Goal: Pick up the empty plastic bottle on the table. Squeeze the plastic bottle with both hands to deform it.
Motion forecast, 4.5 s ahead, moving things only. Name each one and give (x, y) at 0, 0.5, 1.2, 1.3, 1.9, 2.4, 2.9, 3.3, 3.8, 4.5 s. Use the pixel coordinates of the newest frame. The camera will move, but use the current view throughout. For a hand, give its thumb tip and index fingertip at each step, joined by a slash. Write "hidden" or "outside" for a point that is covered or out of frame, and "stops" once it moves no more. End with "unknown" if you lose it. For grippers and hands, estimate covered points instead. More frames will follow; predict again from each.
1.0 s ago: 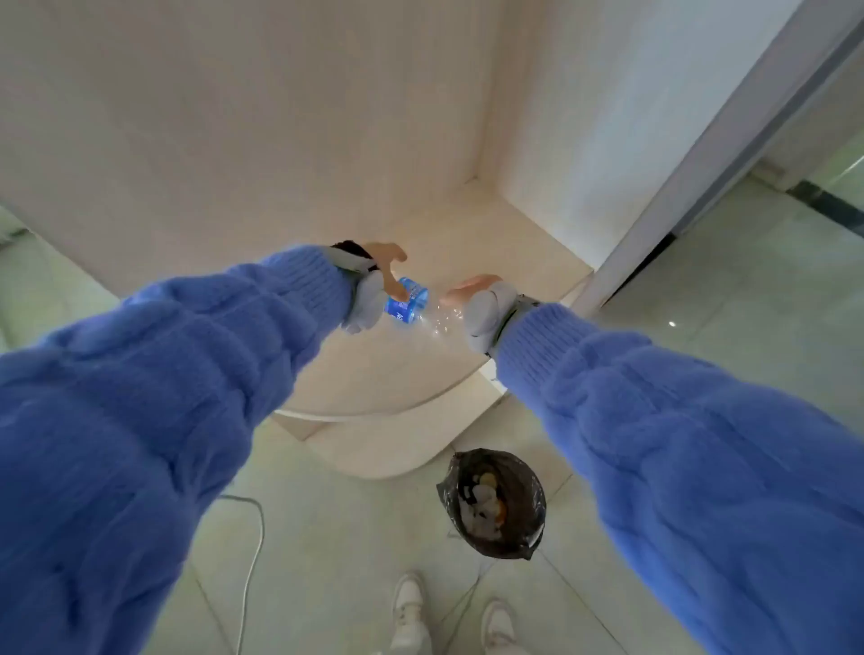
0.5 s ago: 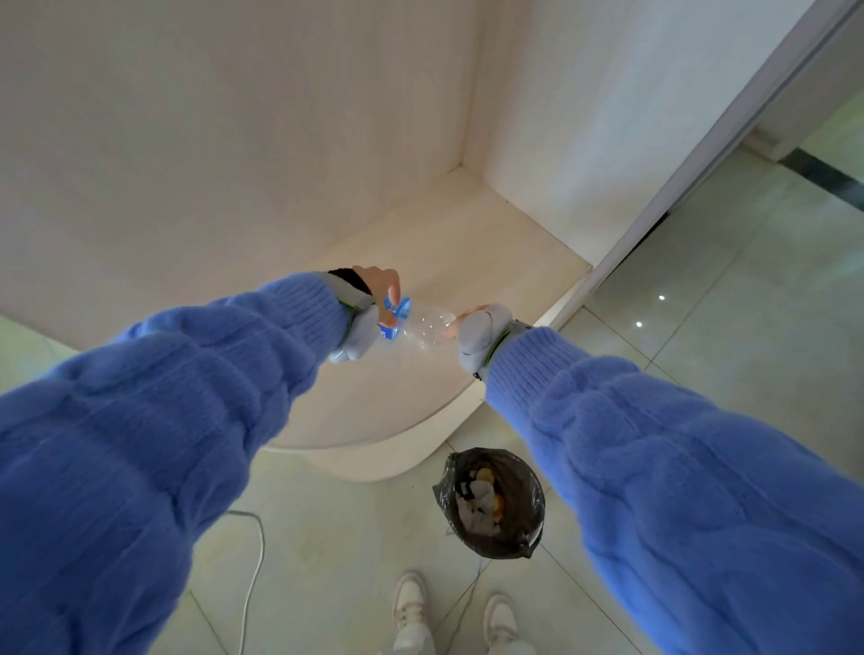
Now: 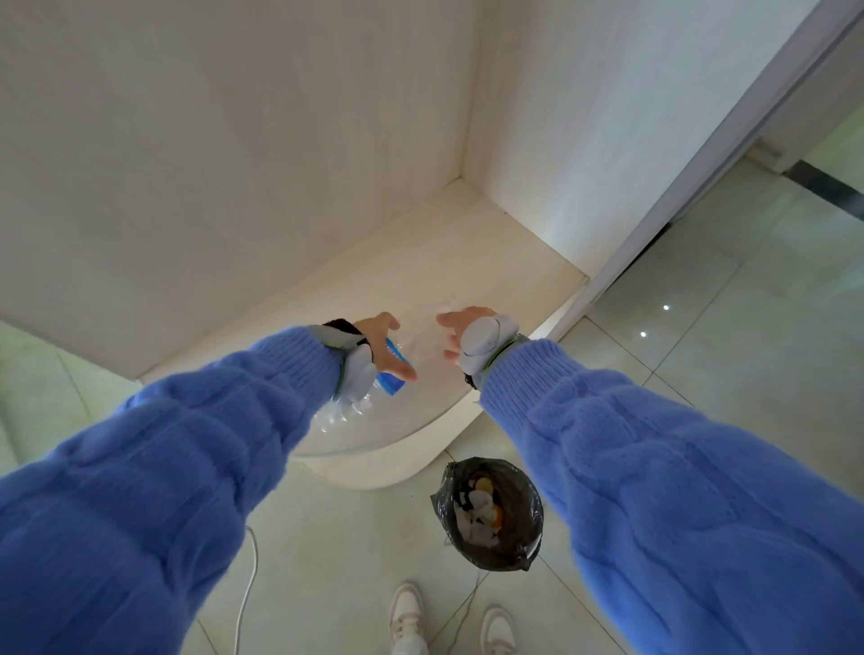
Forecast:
clear plastic bottle with blue label: (391, 367) (438, 330) outside hidden hidden hidden hidden hidden hidden hidden
left hand: (417, 377)/(394, 327) (460, 228)/(448, 234) unknown
right hand: (436, 320)/(455, 321) (451, 221)/(454, 257) unknown

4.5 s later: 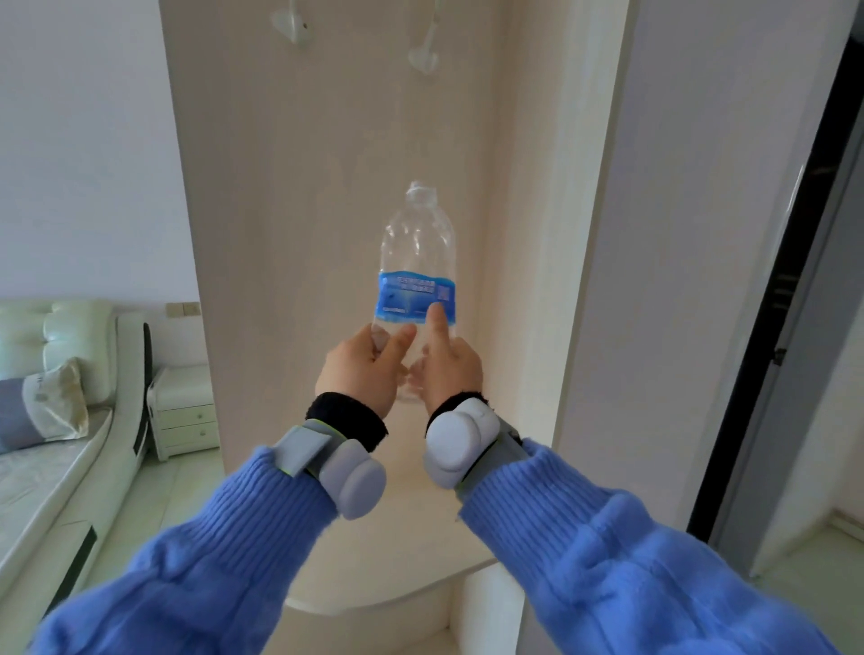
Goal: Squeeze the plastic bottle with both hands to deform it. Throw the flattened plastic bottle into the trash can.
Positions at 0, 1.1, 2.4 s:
clear plastic bottle with blue label: (416, 297) (404, 511) outside
left hand: (411, 320)/(397, 357) (431, 480)/(424, 480) outside
right hand: (431, 299)/(417, 355) (439, 372)/(445, 388) outside

